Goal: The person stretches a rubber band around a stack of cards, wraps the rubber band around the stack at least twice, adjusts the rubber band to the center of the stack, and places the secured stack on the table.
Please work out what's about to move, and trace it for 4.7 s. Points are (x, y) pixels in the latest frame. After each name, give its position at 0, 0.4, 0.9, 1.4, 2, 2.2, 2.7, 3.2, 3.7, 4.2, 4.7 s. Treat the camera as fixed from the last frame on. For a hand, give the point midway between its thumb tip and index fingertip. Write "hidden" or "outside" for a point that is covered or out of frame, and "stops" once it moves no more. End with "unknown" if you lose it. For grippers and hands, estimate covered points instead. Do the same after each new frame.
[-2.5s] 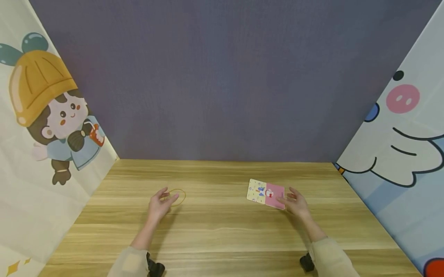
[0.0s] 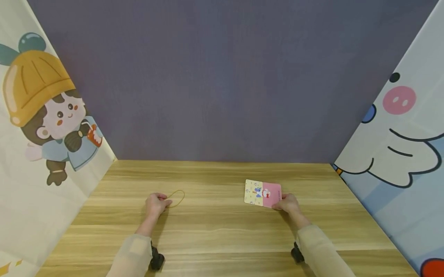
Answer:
pink and yellow card stack: (263, 194) (263, 193) (264, 193) (264, 194) (263, 194) (262, 194) (259, 189) (252, 188) (246, 188) (239, 188) (238, 188)
yellow rubber band: (176, 198) (176, 200) (177, 200) (177, 199) (177, 200) (177, 197) (183, 196) (190, 195) (200, 194) (205, 191) (215, 190)
left hand: (169, 202) (168, 203) (168, 203) (169, 200) (174, 192) (174, 191) (180, 191) (191, 191) (201, 188) (210, 189) (220, 192)
right hand: (280, 206) (281, 206) (282, 203) (283, 199) (285, 196) (285, 195) (280, 191) (277, 191) (271, 192) (266, 193) (265, 193)

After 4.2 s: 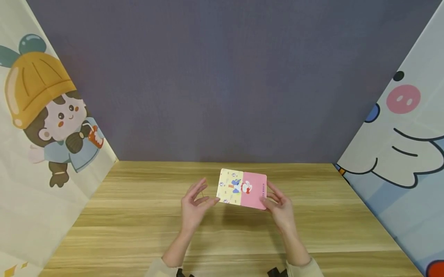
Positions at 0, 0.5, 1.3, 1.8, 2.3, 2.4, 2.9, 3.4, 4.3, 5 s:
pink and yellow card stack: (241, 189) (241, 189) (236, 195) (233, 199) (231, 204) stops
yellow rubber band: (207, 192) (217, 192) (224, 190) (224, 186) (222, 192) (220, 193) (221, 194) (220, 195) (218, 195) (213, 202)
left hand: (213, 190) (223, 194) (226, 190) (227, 185) (226, 174) (225, 172) (230, 171) (228, 170) (226, 175) (229, 179)
right hand: (268, 193) (267, 194) (261, 197) (258, 200) (255, 204) stops

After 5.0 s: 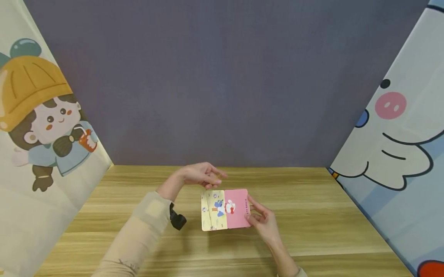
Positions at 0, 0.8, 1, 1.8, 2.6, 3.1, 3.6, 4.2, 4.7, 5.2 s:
pink and yellow card stack: (225, 209) (226, 212) (227, 212) (231, 207) stops
yellow rubber band: (210, 205) (209, 214) (209, 214) (216, 211) (219, 206) (220, 206) (220, 206) (220, 205) (220, 205) (219, 209)
left hand: (226, 182) (223, 201) (223, 199) (229, 202) (226, 206) (226, 212) (225, 211) (224, 211) (223, 213) (224, 200)
right hand: (249, 209) (249, 211) (249, 211) (255, 208) (258, 206) stops

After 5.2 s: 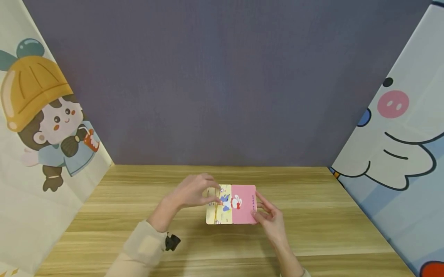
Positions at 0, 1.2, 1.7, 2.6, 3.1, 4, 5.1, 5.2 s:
pink and yellow card stack: (232, 204) (238, 194) (237, 189) (234, 186) (234, 187) stops
yellow rubber band: (216, 208) (222, 192) (222, 188) (221, 184) (221, 185) (220, 187) stops
left hand: (222, 198) (214, 188) (210, 196) (220, 205) (222, 207) (222, 209) stops
right hand: (256, 205) (265, 197) (264, 193) (260, 188) (260, 191) stops

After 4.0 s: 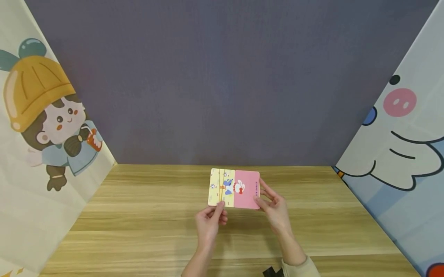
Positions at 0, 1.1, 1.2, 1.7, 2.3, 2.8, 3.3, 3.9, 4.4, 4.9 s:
pink and yellow card stack: (234, 189) (235, 190) (235, 190) (236, 192) (236, 191) (236, 193) (235, 197) (235, 199) stops
yellow rubber band: (222, 187) (224, 189) (224, 189) (224, 189) (224, 190) (224, 192) (223, 196) (222, 199) stops
left hand: (224, 209) (226, 210) (227, 210) (228, 209) (228, 212) (226, 212) (217, 195) (213, 177) (218, 181) (220, 185)
right hand: (260, 190) (260, 192) (260, 192) (263, 194) (263, 195) (263, 196) (262, 199) (262, 201) stops

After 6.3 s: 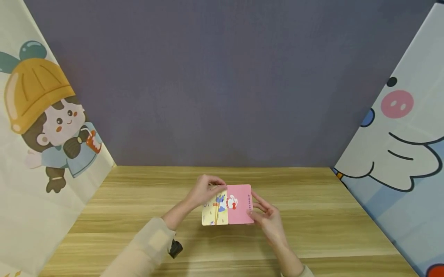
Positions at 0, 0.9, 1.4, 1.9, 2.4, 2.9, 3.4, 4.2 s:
pink and yellow card stack: (228, 205) (229, 203) (228, 204) (230, 203) (233, 198) (236, 191) (239, 185) (238, 186)
yellow rubber band: (218, 206) (220, 205) (219, 205) (222, 204) (225, 198) (228, 190) (230, 185) (229, 185)
left hand: (228, 189) (227, 187) (229, 186) (227, 182) (222, 181) (222, 194) (220, 204) (224, 206)
right hand: (252, 203) (255, 203) (253, 203) (256, 203) (260, 201) (264, 195) (266, 191) (266, 191)

